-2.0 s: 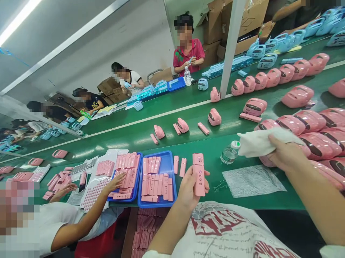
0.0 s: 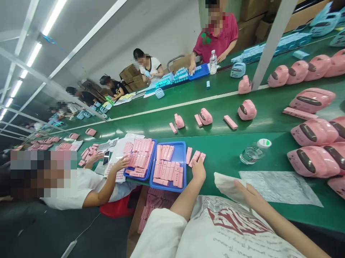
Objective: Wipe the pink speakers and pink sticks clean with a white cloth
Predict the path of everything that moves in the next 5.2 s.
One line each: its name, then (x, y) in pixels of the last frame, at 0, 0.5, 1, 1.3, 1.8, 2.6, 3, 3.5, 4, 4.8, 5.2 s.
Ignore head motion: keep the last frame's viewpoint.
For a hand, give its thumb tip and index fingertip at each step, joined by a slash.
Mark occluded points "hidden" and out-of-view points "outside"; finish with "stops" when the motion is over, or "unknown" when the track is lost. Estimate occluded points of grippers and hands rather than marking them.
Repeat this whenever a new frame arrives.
white cloth: (231, 188) (250, 164) (268, 142) (292, 137) (285, 149) (234, 159) (204, 165) (213, 147) (233, 145) (223, 147) (211, 165)
clear plastic bottle: (254, 152) (254, 152) (254, 152) (256, 153) (312, 147) (260, 147) (239, 147) stops
pink stick: (181, 177) (180, 176) (180, 167) (187, 169) (191, 165) (193, 164) (203, 158) (206, 166) (205, 162) (212, 162) (203, 159)

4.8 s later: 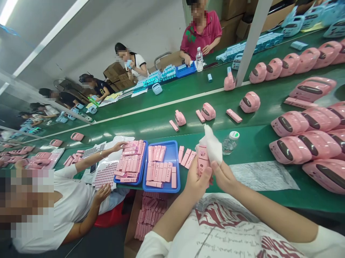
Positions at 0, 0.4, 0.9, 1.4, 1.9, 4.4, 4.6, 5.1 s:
white cloth: (213, 145) (203, 164) (213, 185) (218, 179) (217, 170) (288, 133) (271, 127) (235, 127)
clear plastic bottle: (230, 143) (230, 143) (230, 143) (230, 143) (230, 143) (269, 143) (240, 150) (232, 142)
pink stick: (204, 163) (195, 160) (200, 165) (195, 161) stops
pink stick: (174, 177) (174, 177) (174, 177) (169, 172) (178, 170) (192, 168) (192, 167) (202, 165)
left hand: (209, 165)/(208, 153) (194, 154)/(201, 153) (202, 168)/(198, 157) (178, 177)/(176, 173) (185, 175)/(182, 173) (193, 161)/(204, 158) (195, 161)/(202, 160) (189, 151)/(208, 153)
right hand: (213, 160)/(199, 154) (204, 175)/(194, 162) (215, 176)/(212, 184) (219, 169)/(215, 170) (220, 165)/(216, 160) (269, 131)/(250, 133) (262, 130)/(262, 123) (234, 130)/(228, 126)

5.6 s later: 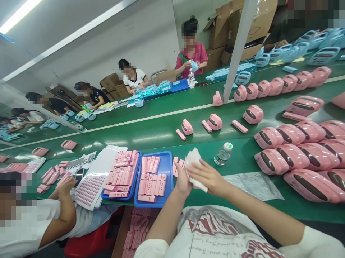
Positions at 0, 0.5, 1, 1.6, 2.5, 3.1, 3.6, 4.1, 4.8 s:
white cloth: (194, 166) (215, 156) (194, 186) (218, 194) (227, 124) (165, 135) (173, 133) (223, 154) hidden
pink stick: (188, 172) (191, 173) (188, 167) (184, 168) (167, 157) (162, 136) stops
pink stick: hidden hidden hidden hidden hidden hidden (147, 163) (175, 166) (184, 180)
pink speaker: hidden hidden hidden hidden (220, 117) (163, 135) (168, 134) stops
left hand: (176, 161)/(196, 157) (185, 161)/(193, 164) (181, 159)/(194, 168) (184, 160)/(185, 163) (169, 155)/(168, 155) (157, 143)/(155, 142) (152, 164)/(146, 161) (179, 165)/(176, 162) (185, 175)/(187, 176)
right hand: (198, 181)/(187, 172) (226, 150)/(218, 148) (199, 201)/(190, 190) (217, 178)/(221, 187) (218, 122)/(223, 123) (161, 132)/(162, 132) (171, 128)/(173, 130) (227, 152)/(220, 149) unknown

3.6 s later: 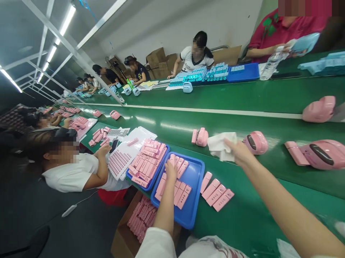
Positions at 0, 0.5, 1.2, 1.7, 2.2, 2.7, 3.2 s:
white cloth: (222, 145) (321, 230) hidden hidden outside outside (249, 245)
clear plastic bottle: (330, 228) (330, 228) hidden hidden outside (338, 237) outside
pink stick: (172, 162) (214, 195) (240, 257) (236, 249) outside outside (246, 221)
left hand: (177, 165)/(172, 159) (222, 199)/(214, 188) outside/(246, 249) (234, 233)/(246, 247) (253, 257)/(245, 244) (245, 252)/(260, 244) (230, 211)/(258, 226)
right hand: (222, 138)/(222, 140) (335, 233)/(316, 216) unknown

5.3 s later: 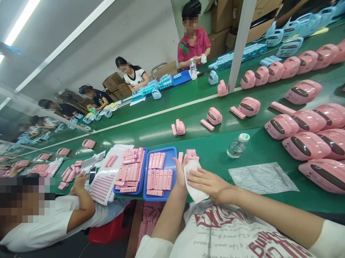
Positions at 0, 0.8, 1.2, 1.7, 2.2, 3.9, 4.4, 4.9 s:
white cloth: (195, 181) (195, 155) (196, 154) (203, 157) (192, 173) hidden hidden (209, 159)
pink stick: (192, 162) (199, 171) (196, 169) (199, 166) (189, 163) (190, 179) (180, 171) (157, 133)
left hand: (176, 156)/(198, 158) (184, 156)/(201, 158) (189, 155)/(201, 164) (192, 157)/(198, 159) (177, 159)/(197, 160) (195, 173)/(193, 174) (182, 170)/(182, 167) (159, 129)/(157, 129)
right hand: (200, 182)/(188, 173) (202, 166)/(193, 156) (203, 162)/(194, 157) (206, 166)/(199, 156) (198, 187)/(188, 176) unknown

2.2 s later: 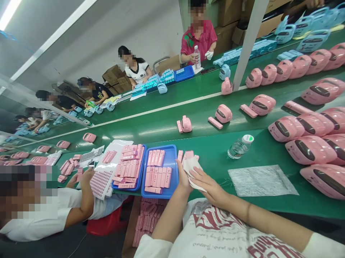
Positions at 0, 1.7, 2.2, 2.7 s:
white cloth: (193, 173) hidden hidden (211, 159)
pink stick: (190, 162) (189, 178) (180, 169) (158, 129)
left hand: (177, 158)/(198, 159) (195, 172)/(192, 173) (182, 168)/(182, 165) (159, 126)/(158, 125)

